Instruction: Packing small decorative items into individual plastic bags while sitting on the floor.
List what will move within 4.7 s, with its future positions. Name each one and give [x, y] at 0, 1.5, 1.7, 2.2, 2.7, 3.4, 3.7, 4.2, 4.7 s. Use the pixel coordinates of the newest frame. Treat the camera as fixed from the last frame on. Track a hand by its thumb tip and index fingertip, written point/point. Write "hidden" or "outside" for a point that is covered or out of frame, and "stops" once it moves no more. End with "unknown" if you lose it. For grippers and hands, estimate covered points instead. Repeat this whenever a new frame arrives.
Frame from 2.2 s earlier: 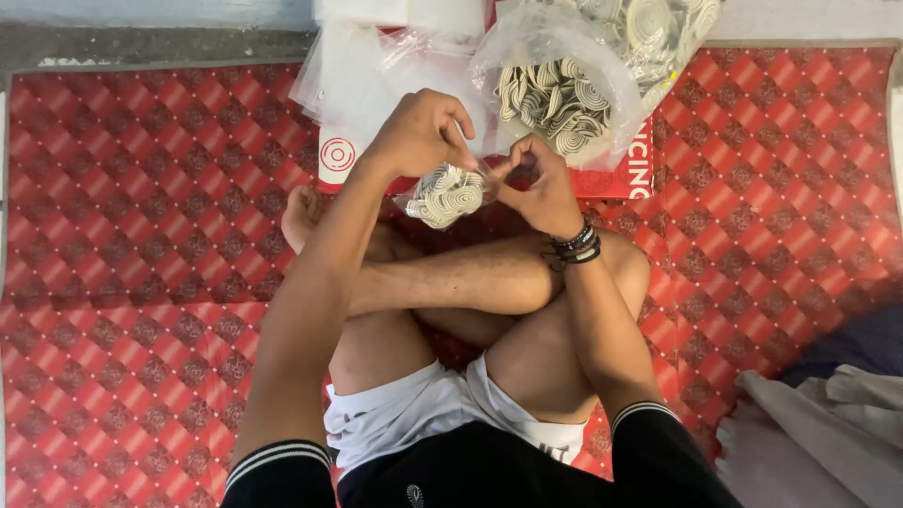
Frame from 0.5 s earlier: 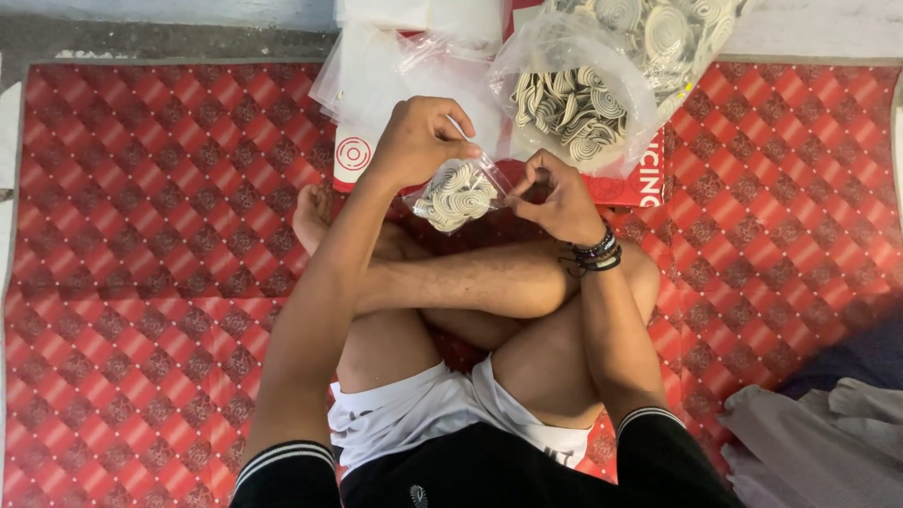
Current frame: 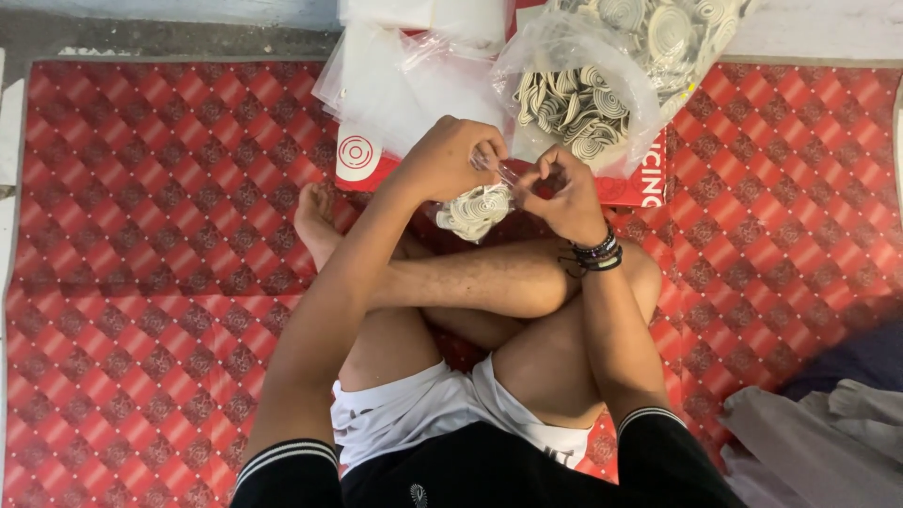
small clear bag full of spiral pieces: [474, 209] [474, 210] [477, 211] [481, 209] [460, 195] [421, 30] outside outside outside
small clear zip bag: hidden hidden hidden hidden hidden hidden hidden [466, 122] [488, 151]
left hand: [493, 177]/[499, 165] [496, 181]/[502, 159] [492, 163]/[497, 153] [497, 162]/[510, 149] [478, 154]/[488, 142] [375, 19]/[377, 6] outside [485, 129]/[466, 93] [460, 163]/[470, 124]
right hand: [514, 195]/[546, 181] [508, 191]/[530, 184] [518, 182]/[539, 178] [513, 178]/[537, 173] [506, 187]/[532, 174] [513, 177]/[521, 175] [514, 177]/[521, 174] [513, 175]/[516, 139] [545, 146]/[564, 112]

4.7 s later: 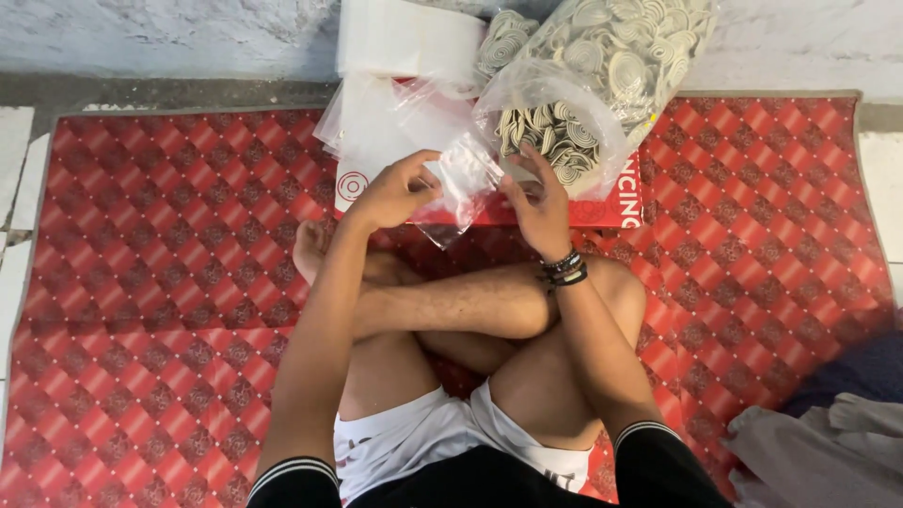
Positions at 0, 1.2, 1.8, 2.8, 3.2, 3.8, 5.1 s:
left hand: [433, 195]/[440, 160] [470, 209]/[470, 132] [475, 207]/[473, 140] [483, 205]/[480, 155] [488, 203]/[471, 155] [485, 202]/[467, 157] [479, 202]/[467, 157]
right hand: [508, 177]/[524, 146] [486, 189]/[489, 170] [486, 188]/[480, 184] [498, 178]/[503, 174] [531, 175]/[538, 146] [538, 169]/[544, 148] [541, 165]/[539, 148]

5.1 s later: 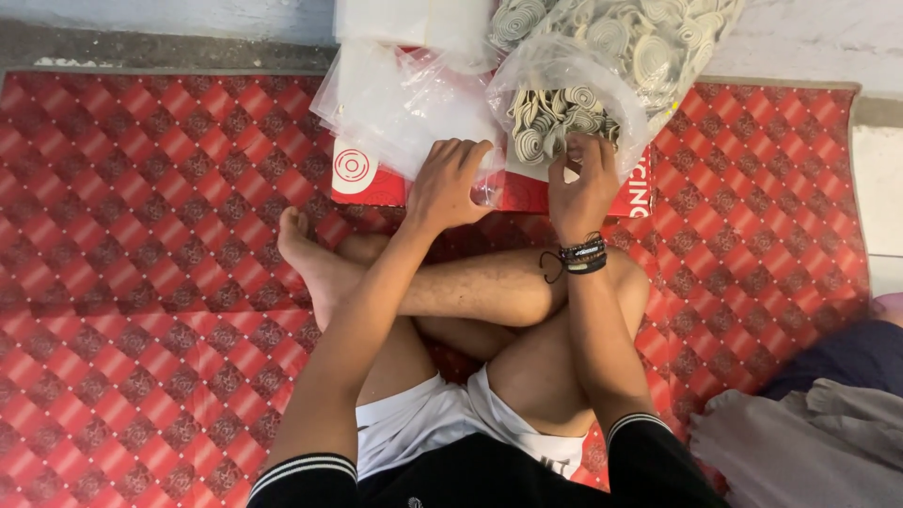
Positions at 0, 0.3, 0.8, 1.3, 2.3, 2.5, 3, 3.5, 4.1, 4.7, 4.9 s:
cream striped spiral pieces: hidden hidden hidden hidden hidden hidden [550, 152] [543, 148] [520, 178] stops
right hand: [567, 157]/[569, 139] [537, 167]/[542, 139] [505, 177]/[528, 141] [539, 163]/[539, 140] [566, 149]/[564, 142] [560, 155]/[565, 137] [564, 164]/[562, 151] [554, 161]/[557, 154] [534, 186]/[530, 181] [538, 175]/[531, 175] [532, 181]/[527, 178]

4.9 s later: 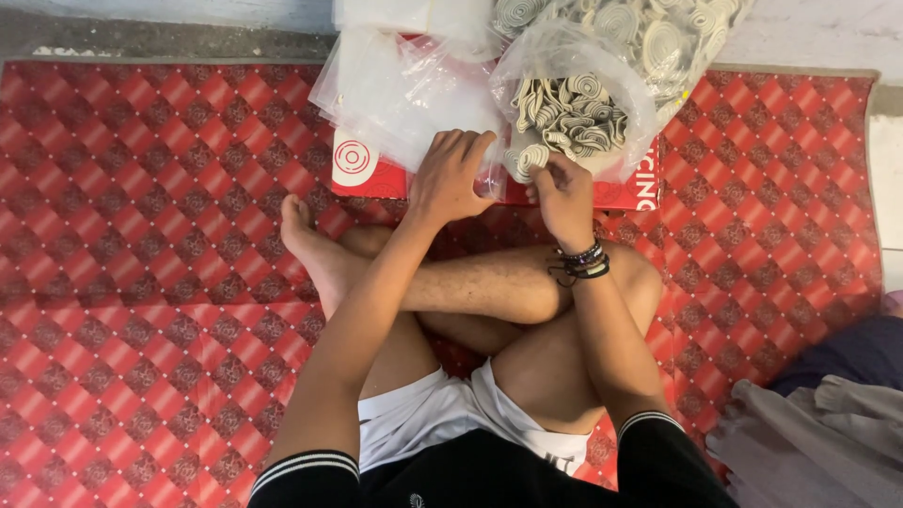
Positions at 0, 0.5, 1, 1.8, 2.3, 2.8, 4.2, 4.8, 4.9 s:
small clear zip bag: [468, 167] [467, 166] [467, 168] [468, 167] [471, 161] [481, 169] [470, 145] stops
cream striped spiral pieces: [528, 162] [511, 166] [512, 167] [487, 178] [466, 169] [444, 158] hidden hidden hidden
left hand: [495, 182]/[494, 135] [494, 182]/[493, 134] [499, 179]/[492, 135] [493, 185]/[496, 135] [486, 165]/[508, 129] [522, 168]/[532, 144] [497, 153]/[493, 107] [492, 153]/[480, 104] [491, 153]/[479, 103]
right hand: [536, 170]/[532, 166] [519, 168]/[515, 168] [516, 165]/[526, 161] [512, 173]/[508, 166] [504, 197]/[500, 164] [501, 198]/[492, 195] [571, 141]/[570, 134] [561, 152]/[571, 116] [559, 154]/[568, 118]

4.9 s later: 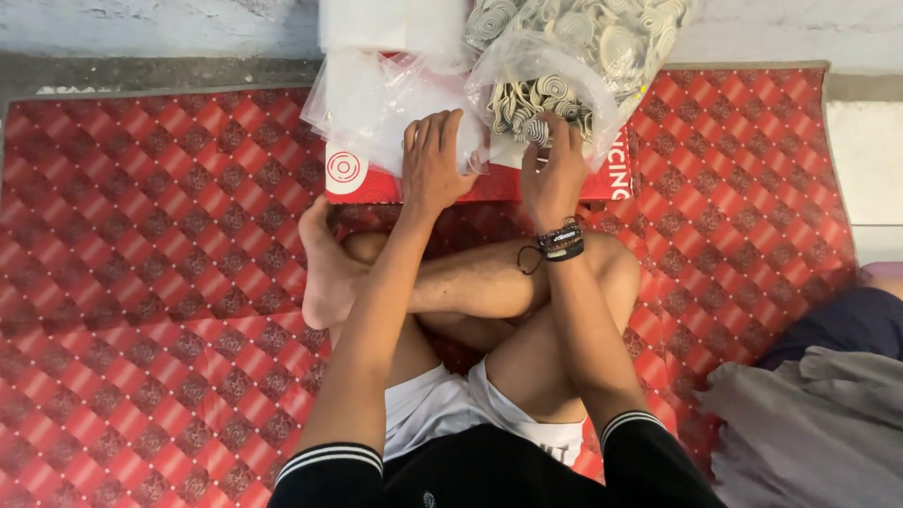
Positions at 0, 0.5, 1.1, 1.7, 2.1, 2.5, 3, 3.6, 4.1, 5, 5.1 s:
cream striped spiral pieces: [535, 130] [522, 137] [513, 134] [505, 132] [501, 131] [496, 144] [476, 152] [474, 156] [468, 165] hidden hidden
left hand: [475, 154]/[460, 108] [475, 158]/[459, 109] [478, 150]/[459, 104] [477, 162]/[465, 110] [475, 163]/[464, 111] [477, 160]/[467, 111] [470, 161]/[468, 110] [478, 159]/[471, 115] [465, 150]/[473, 120] stops
right hand: [536, 149]/[541, 115] [513, 164]/[528, 120] [495, 166]/[510, 119] [513, 154]/[518, 127] [511, 137]/[516, 135] [509, 150]/[514, 147] [501, 146]/[508, 124] [498, 147]/[496, 132] [487, 162]/[481, 142] [480, 166]/[467, 150] [478, 167]/[461, 157]

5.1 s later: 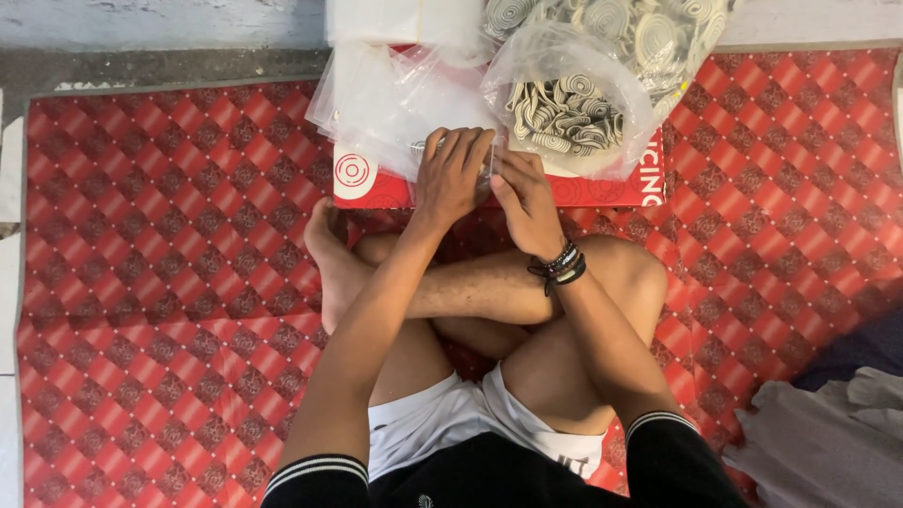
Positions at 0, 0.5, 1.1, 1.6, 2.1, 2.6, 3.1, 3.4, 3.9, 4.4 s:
small clear zip bag: [456, 159] [453, 163] [468, 170] [483, 165] [483, 172] [481, 172] [486, 165] [474, 170] [470, 172] [477, 170]
cream striped spiral pieces: [418, 147] [417, 146] [433, 143] [447, 141] [452, 149] [449, 149] [445, 148] hidden hidden hidden
cream striped spiral pieces: hidden hidden hidden [469, 173] [457, 186] [455, 187] [471, 183] hidden hidden hidden
left hand: [478, 156]/[496, 128] [492, 159]/[498, 138] [486, 207]/[498, 123] [471, 152]/[465, 124] [480, 169]/[471, 146] [479, 162]/[467, 144] [471, 153]/[445, 116] [514, 209]/[500, 127] [492, 187]/[504, 121] [506, 178]/[497, 135]
right hand: [495, 177]/[478, 164] [476, 192]/[480, 200] [495, 169]/[499, 206] [508, 179]/[498, 192] [497, 194]/[478, 184] [497, 186]/[477, 176] [525, 157]/[519, 162] [499, 170]/[499, 177] [519, 166]/[508, 175] [546, 160]/[562, 123]

